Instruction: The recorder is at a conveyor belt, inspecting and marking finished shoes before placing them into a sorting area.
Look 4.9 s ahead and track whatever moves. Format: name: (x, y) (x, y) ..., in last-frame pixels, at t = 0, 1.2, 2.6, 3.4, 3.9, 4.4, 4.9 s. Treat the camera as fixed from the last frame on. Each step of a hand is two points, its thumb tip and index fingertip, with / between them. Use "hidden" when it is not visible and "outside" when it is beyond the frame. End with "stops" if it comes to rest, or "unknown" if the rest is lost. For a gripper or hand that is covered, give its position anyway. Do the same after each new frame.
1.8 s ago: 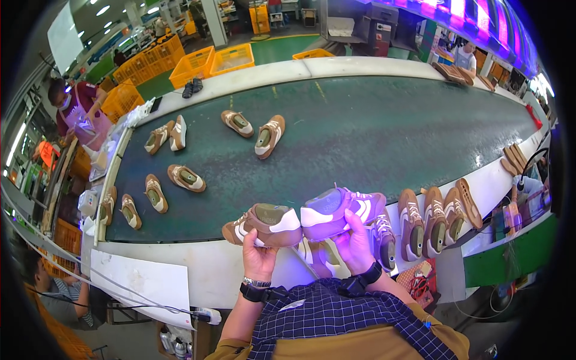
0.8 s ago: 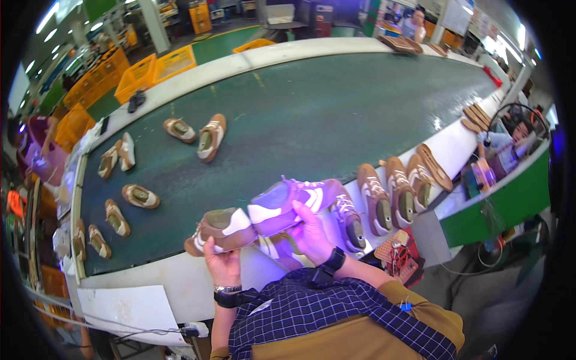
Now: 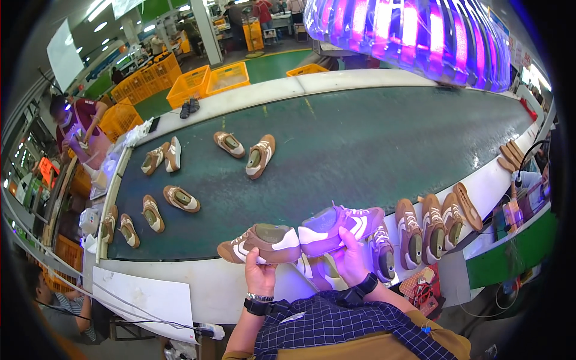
brown sneaker with white trim: (261, 245) (280, 267) (278, 257) (268, 251) (278, 251) (300, 232) (292, 249)
brown sneaker with white trim: (340, 229) (348, 267) stops
brown sneaker with white trim: (382, 251) (382, 251) (382, 251) (384, 240) (388, 243) (336, 211) (332, 248)
thin white marking pen: hidden (311, 284) (293, 272) (386, 255) (377, 253) (366, 250) hidden
left hand: (255, 249)/(258, 239) (261, 267)/(277, 257) (242, 279)/(247, 270) (261, 269)/(276, 251) (268, 267)/(292, 254) (286, 252)/(310, 230) (278, 264)/(296, 247)
right hand: (343, 229)/(338, 221) (293, 288)/(291, 247) (280, 273)/(281, 240) (382, 248)/(395, 234) (386, 255)/(396, 247) (341, 247)/(357, 222) (345, 260)/(324, 235)

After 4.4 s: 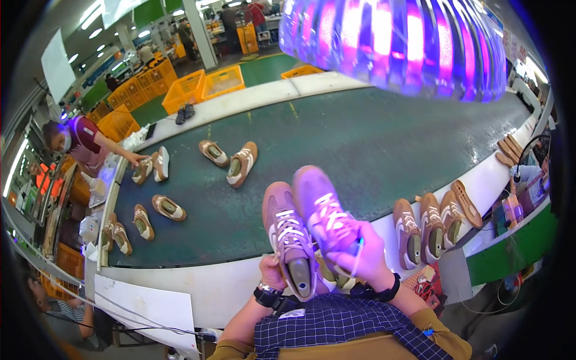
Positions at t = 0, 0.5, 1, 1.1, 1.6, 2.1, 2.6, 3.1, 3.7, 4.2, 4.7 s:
brown sneaker with white trim: (289, 238) (281, 254) (265, 249) (264, 250) (266, 246) (263, 246) (261, 246) (255, 248) (256, 246) (258, 249) (260, 249)
brown sneaker with white trim: (326, 216) (322, 255) (346, 230) (346, 233) (343, 233) (342, 233) (343, 234) (341, 235) (335, 232) (336, 235) hidden
left hand: (274, 260)/(301, 235) (268, 272)/(287, 253) (255, 252)/(260, 239) stops
right hand: (331, 254)/(348, 228) (336, 268)/(314, 241) (360, 225)/(346, 215) (357, 228)/(346, 221) (355, 228)/(344, 221) (352, 229)/(344, 223) (352, 232)/(343, 225) (348, 232)/(342, 223) (343, 229)/(335, 223) (346, 231)/(337, 223) unknown

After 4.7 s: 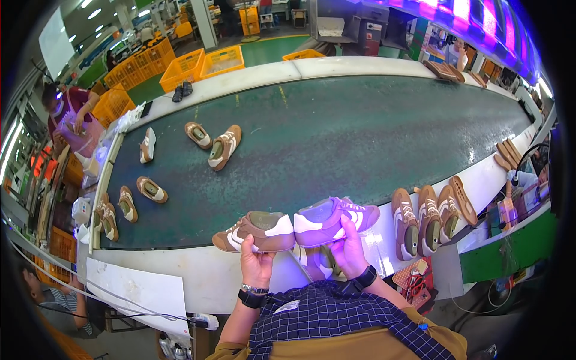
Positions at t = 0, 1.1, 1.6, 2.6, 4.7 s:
brown sneaker with white trim: (256, 232) (184, 193) (189, 188) stops
brown sneaker with white trim: (334, 261) (334, 261) (348, 236) (326, 235) (360, 225)
brown sneaker with white trim: (312, 262) (312, 262) (312, 247) (334, 244) (377, 221)
thin white marking pen: hidden (303, 142) (368, 236) hidden (328, 268)
left hand: (250, 236)/(255, 225) (175, 201)/(185, 200) (303, 249)/(300, 246) (275, 236)/(293, 231) (303, 256)/(301, 219)

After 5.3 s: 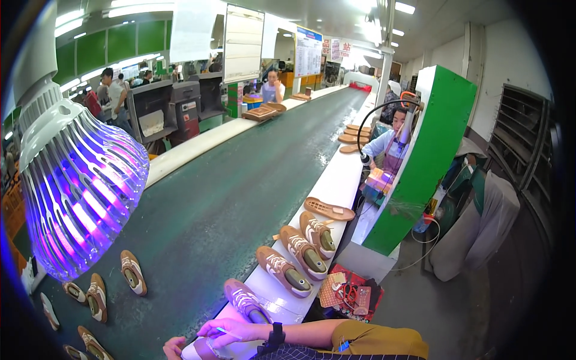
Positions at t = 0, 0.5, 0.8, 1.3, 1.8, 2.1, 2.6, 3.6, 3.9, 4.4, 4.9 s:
brown sneaker with white trim: (202, 349) (214, 349) (219, 353) (209, 351) stops
thin white marking pen: (229, 334) (233, 310) (223, 314) (216, 318) (212, 321) (213, 321) (214, 319) (225, 314) (228, 314) (232, 315) (234, 315)
left hand: outside/(180, 340) (229, 356)/(202, 338) outside/(207, 345) outside/(204, 346) outside/(205, 347) outside/(206, 346) outside/(205, 344) (221, 358)/(203, 341) (223, 356)/(202, 339) stops
right hand: (213, 346)/(199, 335) (215, 316)/(210, 313) (211, 323)/(209, 329) (207, 330)/(209, 332) (204, 331)/(205, 333) (204, 333)/(207, 334) (206, 331)/(207, 333) (212, 333)/(212, 334) (214, 333)/(215, 334) stops

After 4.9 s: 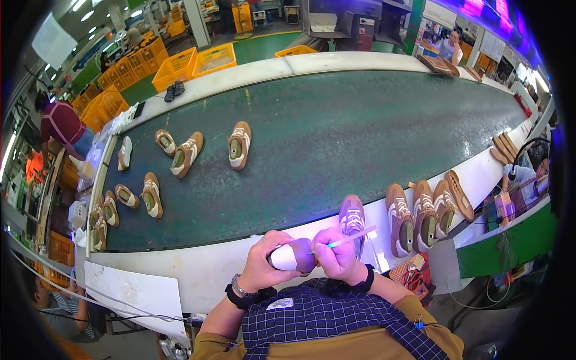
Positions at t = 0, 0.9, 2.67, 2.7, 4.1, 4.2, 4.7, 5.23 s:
brown sneaker with white trim: (352, 223) (352, 223) (352, 223) (352, 223) (334, 212) (307, 181) (265, 159) (265, 159)
brown sneaker with white trim: (292, 256) (294, 253) (289, 254) (287, 255) (172, 203) stops
thin white marking pen: (347, 238) (355, 233) (370, 213) (368, 214) hidden hidden hidden hidden
left hand: (300, 273)/(294, 243) (301, 270)/(295, 239) (289, 269)/(290, 242) (286, 268)/(288, 242) (245, 262)/(226, 240) (245, 262)/(225, 239) (242, 259)/(222, 235) unknown
right hand: (315, 247)/(314, 247) (328, 241)/(324, 245) (353, 215)/(347, 217) (355, 214)/(348, 216) (336, 226)/(337, 218) (319, 191)/(316, 184) (328, 240)/(334, 228) (372, 266)/(376, 254)

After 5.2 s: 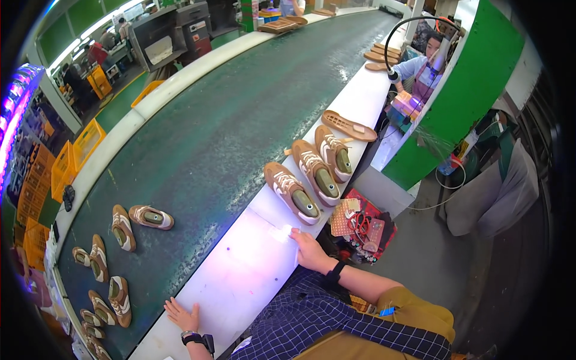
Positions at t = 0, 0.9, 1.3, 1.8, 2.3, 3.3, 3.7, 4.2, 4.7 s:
brown sneaker with white trim: (333, 153) (333, 153) (333, 153) (333, 153) (324, 157) (327, 157) (322, 160) (317, 166) (318, 157)
thin white marking pen: hidden hidden hidden (231, 229) (236, 235) (247, 246) (250, 242) stops
right hand: (298, 246)/(293, 234) (293, 252)/(291, 237) (295, 254)/(293, 237) (296, 252)/(291, 235) (325, 164)/(335, 156) (342, 173)/(354, 147) (342, 170)/(351, 146) (338, 167)/(340, 152) (341, 150)/(343, 139)

